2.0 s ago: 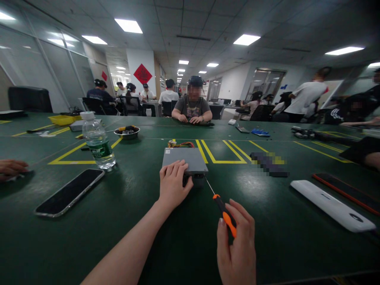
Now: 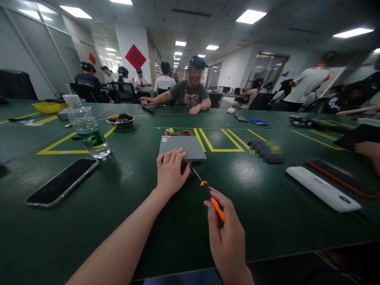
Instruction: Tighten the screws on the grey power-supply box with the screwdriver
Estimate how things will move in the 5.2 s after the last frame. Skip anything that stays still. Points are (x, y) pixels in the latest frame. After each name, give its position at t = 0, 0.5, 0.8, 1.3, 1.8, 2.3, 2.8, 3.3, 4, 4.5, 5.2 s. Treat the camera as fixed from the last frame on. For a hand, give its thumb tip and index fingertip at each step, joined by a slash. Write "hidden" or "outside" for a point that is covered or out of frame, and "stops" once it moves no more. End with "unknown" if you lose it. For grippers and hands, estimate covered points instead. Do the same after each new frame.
orange and black screwdriver: (208, 192) (206, 191) (199, 191) (205, 184) (204, 185) (206, 183) (206, 183) (201, 187) stops
right hand: (212, 207)/(209, 193) (208, 207)/(206, 193) (199, 207)/(197, 192) (210, 198)/(205, 186) (207, 197)/(204, 186) (211, 197)/(208, 186) (209, 195)/(209, 185) (201, 201)/(201, 187) (201, 200)/(202, 187) (204, 200)/(203, 186) (206, 202)/(204, 186)

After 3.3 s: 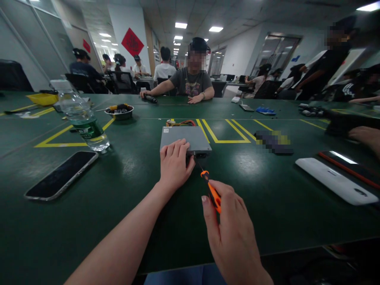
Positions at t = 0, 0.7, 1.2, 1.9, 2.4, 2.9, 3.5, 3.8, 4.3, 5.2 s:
orange and black screwdriver: (208, 181) (208, 180) (211, 179) (210, 180) (211, 180) (230, 181) (234, 179) (234, 180) (229, 182) (230, 178)
right hand: (209, 197)/(208, 181) (208, 195)/(210, 181) (212, 195)/(210, 181) (214, 198)/(211, 180) (216, 198)/(212, 185) (241, 192)/(238, 183) (246, 190)/(243, 183) (246, 189)/(242, 182) (233, 197)/(234, 184) (239, 192)/(234, 182)

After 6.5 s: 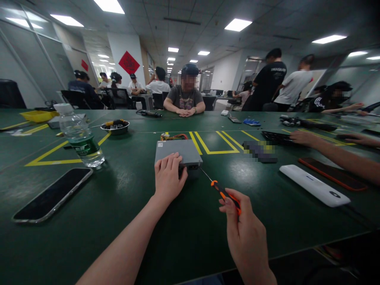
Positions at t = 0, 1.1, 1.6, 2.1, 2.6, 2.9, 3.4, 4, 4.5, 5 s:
orange and black screwdriver: (219, 189) (218, 189) (219, 190) (217, 190) (219, 187) (219, 190) (221, 187) (219, 189) (211, 196) (206, 193)
right hand: (226, 202)/(224, 191) (224, 204)/(216, 192) (225, 201)/(222, 191) (222, 202)/(218, 191) (225, 195)/(224, 193) (224, 198)/(225, 193) (228, 194)/(227, 191) (221, 201)/(222, 191) (218, 205)/(214, 197) (209, 204)/(207, 193)

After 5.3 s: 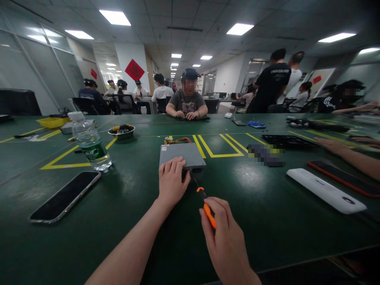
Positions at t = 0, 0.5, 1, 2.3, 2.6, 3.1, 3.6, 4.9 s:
orange and black screwdriver: (203, 197) (210, 192) (207, 195) (201, 200) (199, 201) (205, 198) (208, 196) (210, 196)
right hand: (208, 211)/(206, 201) (217, 207)/(212, 197) (210, 211)/(208, 198) (204, 221)/(196, 220) (206, 228)/(196, 221) (204, 214)/(203, 214) (208, 212)/(208, 208) (208, 209)/(208, 204)

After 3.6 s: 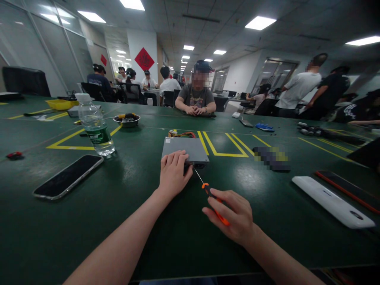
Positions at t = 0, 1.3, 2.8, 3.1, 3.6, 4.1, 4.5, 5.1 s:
orange and black screwdriver: (209, 192) (212, 193) (208, 194) (222, 193) (217, 195) (228, 188) (223, 195) (224, 194)
right hand: (208, 208)/(208, 204) (208, 205)/(208, 200) (210, 204)/(209, 203) (223, 201)/(222, 202) (214, 205)/(210, 205) (231, 202)/(228, 195) (227, 205)/(224, 200) (228, 204)/(226, 199)

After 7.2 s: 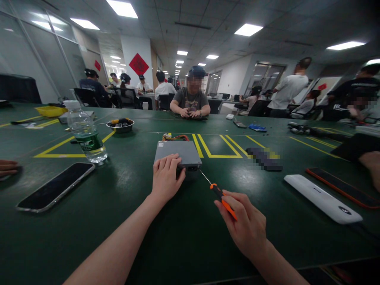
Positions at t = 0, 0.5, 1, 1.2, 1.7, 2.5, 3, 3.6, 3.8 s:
orange and black screwdriver: (218, 192) (217, 193) (216, 192) (214, 193) (209, 192) (204, 192) (200, 195) (201, 197) (196, 196)
right hand: (220, 203)/(222, 199) (218, 205)/(219, 199) (218, 205)/(218, 200) (218, 205)/(217, 201) (214, 205)/(213, 202) (209, 204)/(204, 201) (202, 214)/(196, 203) stops

